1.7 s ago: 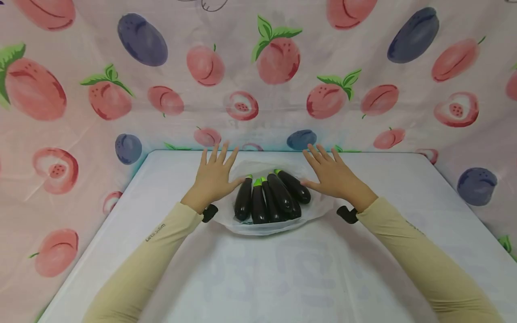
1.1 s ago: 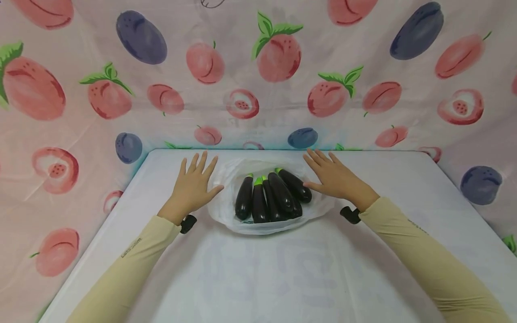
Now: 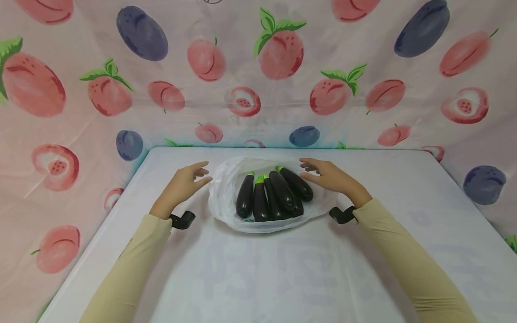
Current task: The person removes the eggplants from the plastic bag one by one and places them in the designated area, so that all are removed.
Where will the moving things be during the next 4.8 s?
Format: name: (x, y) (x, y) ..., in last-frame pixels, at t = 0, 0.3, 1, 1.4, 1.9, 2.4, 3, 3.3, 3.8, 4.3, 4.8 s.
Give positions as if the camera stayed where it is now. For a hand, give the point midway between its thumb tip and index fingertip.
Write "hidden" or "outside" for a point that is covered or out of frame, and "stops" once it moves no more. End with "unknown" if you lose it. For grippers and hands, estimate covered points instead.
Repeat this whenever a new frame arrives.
left hand: (212, 170) (214, 171) (217, 182) (216, 182) (218, 182) (220, 174) (220, 171) (221, 173) (225, 179) stops
right hand: (301, 168) (303, 168) (306, 169) (302, 169) (301, 177) (299, 180) (298, 180) (298, 180) (298, 179) (300, 180) (303, 181)

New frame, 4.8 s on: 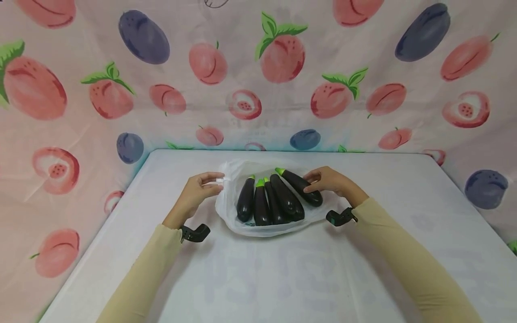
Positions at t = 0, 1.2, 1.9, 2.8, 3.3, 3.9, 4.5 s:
dark purple eggplant: (302, 188) (312, 175) (330, 164) (354, 167) (355, 171) (348, 174) (347, 176)
right hand: (304, 184) (316, 177) (334, 166) (358, 170) (358, 174) (351, 175) (351, 177)

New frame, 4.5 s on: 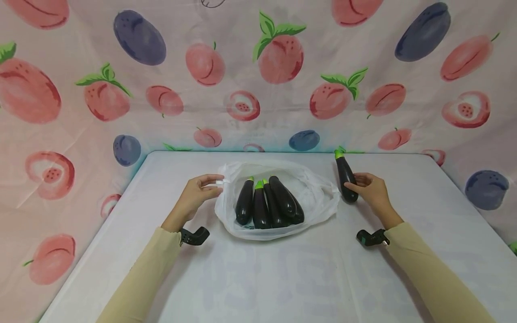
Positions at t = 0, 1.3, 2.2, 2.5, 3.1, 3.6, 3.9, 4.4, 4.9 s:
right hand: (350, 178) (350, 178) (350, 183) (353, 183) (357, 181) (360, 173) (352, 172) (324, 174) (301, 178)

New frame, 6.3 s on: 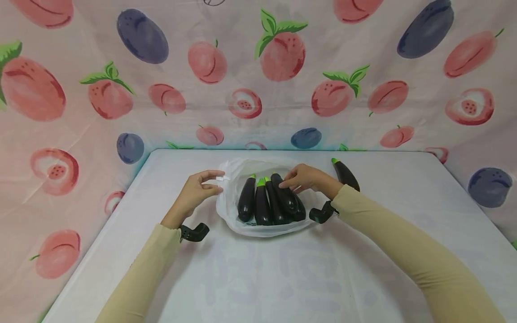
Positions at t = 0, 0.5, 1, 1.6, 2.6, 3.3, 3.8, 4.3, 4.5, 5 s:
dark purple eggplant: (284, 193) (284, 193) (285, 193) (286, 192) (296, 188) (300, 186) (300, 184) (305, 180) (308, 179) (316, 176)
right hand: (283, 184) (283, 185) (284, 187) (288, 187) (299, 183) (303, 183) (306, 182) (312, 179) (315, 178) (323, 176)

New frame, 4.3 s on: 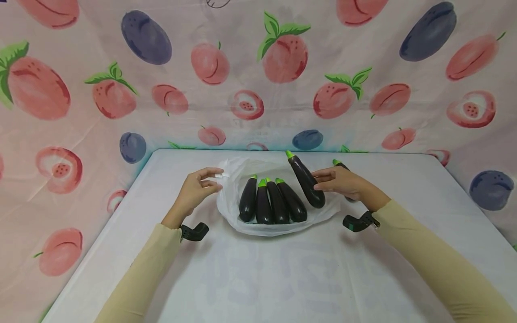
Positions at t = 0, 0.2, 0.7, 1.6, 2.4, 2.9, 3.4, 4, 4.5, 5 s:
dark purple eggplant: (306, 181) (309, 181) (317, 177) (332, 174) (360, 168) (371, 170) (372, 174) (367, 178) stops
right hand: (313, 181) (316, 180) (324, 177) (340, 175) (367, 169) (377, 169) (375, 175) (372, 177) stops

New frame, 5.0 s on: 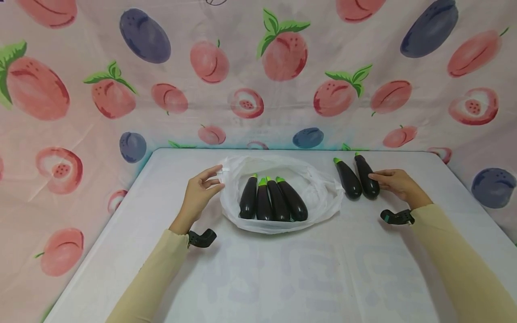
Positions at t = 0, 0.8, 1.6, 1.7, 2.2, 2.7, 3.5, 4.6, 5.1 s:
right hand: (371, 174) (370, 172) (372, 174) (373, 173) (364, 169) (342, 173) (314, 180) (297, 184) (294, 190)

